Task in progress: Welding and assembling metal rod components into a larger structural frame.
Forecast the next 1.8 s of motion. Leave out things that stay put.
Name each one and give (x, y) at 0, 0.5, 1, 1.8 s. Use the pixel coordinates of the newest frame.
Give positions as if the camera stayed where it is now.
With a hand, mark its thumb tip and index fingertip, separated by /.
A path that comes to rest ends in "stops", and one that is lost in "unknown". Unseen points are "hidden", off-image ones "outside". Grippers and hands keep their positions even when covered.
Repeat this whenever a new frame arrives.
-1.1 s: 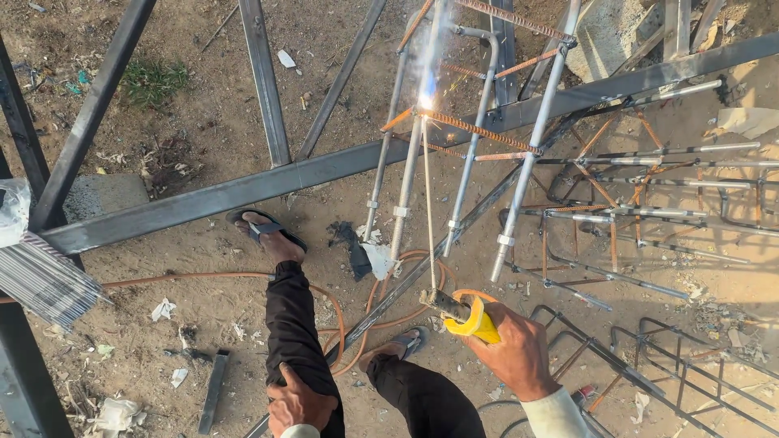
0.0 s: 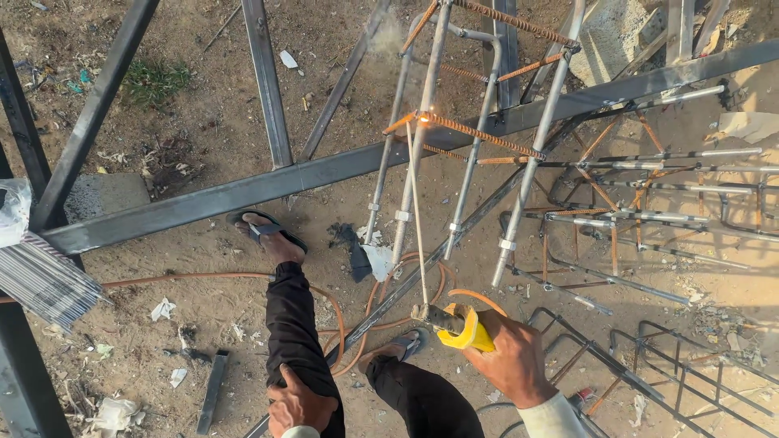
yellow electrode holder with welding rod: (464, 330) (464, 316) (467, 322) (488, 318)
left hand: (331, 405)/(276, 367) (333, 405)/(277, 366) (333, 405)/(277, 366) (279, 324)/(239, 282)
right hand: (456, 340)/(475, 324) (453, 330)/(468, 300) (449, 343)/(462, 310) (458, 334)/(453, 320)

